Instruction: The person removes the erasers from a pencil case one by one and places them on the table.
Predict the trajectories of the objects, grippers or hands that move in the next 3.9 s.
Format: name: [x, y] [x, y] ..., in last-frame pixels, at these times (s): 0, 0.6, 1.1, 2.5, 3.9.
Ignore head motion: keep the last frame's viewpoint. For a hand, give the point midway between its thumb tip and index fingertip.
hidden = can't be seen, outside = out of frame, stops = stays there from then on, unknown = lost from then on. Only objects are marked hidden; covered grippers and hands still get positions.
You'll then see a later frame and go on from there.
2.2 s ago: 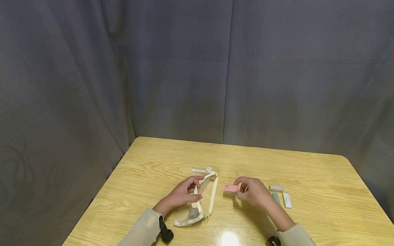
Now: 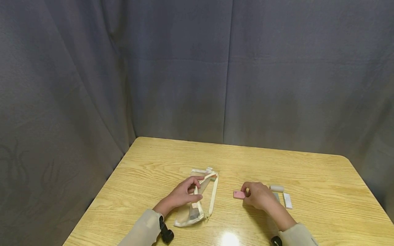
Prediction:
right hand: [242, 193] [241, 191] [233, 185] [213, 181] [214, 180]

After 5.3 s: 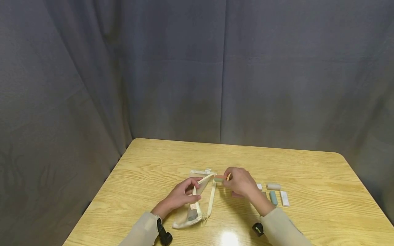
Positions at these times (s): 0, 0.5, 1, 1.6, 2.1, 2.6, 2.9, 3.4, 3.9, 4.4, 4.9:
mesh zipper pencil case: [197, 199] [197, 199] [197, 198] [195, 195] [196, 192] [196, 191] [197, 192] [199, 190] [201, 191] [201, 192] [200, 196]
orange and green eraser: [220, 178] [226, 182] [236, 188] [238, 202] [239, 208] stops
right hand: [223, 178] [229, 181] [235, 188] [240, 197] [241, 204] [242, 207] [243, 207] [234, 196] [210, 198] [201, 203] [201, 209]

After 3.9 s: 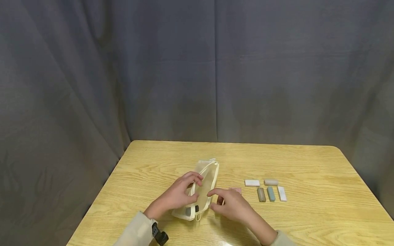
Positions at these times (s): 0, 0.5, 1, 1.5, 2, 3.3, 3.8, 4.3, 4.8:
mesh zipper pencil case: [199, 190] [199, 191] [199, 195] [196, 196] [194, 197] [190, 200] stops
black eraser: [191, 210] [190, 211] [188, 214] [187, 218] [186, 220] [208, 197] [216, 191] [225, 186] [237, 183]
left hand: [200, 187] [201, 186] [200, 188] [200, 189] [199, 191] [198, 188] [201, 191] [204, 191] [205, 196]
right hand: [209, 196] [200, 201] [200, 207] [197, 206] [197, 209] [212, 194] [220, 188] [229, 184] [240, 183]

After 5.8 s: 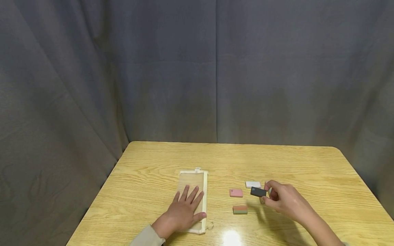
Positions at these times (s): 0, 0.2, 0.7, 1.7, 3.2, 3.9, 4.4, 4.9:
black eraser: [259, 192] [261, 194] [265, 197] [266, 207] [263, 213] stops
right hand: [260, 192] [263, 193] [266, 196] [266, 204] [264, 209] stops

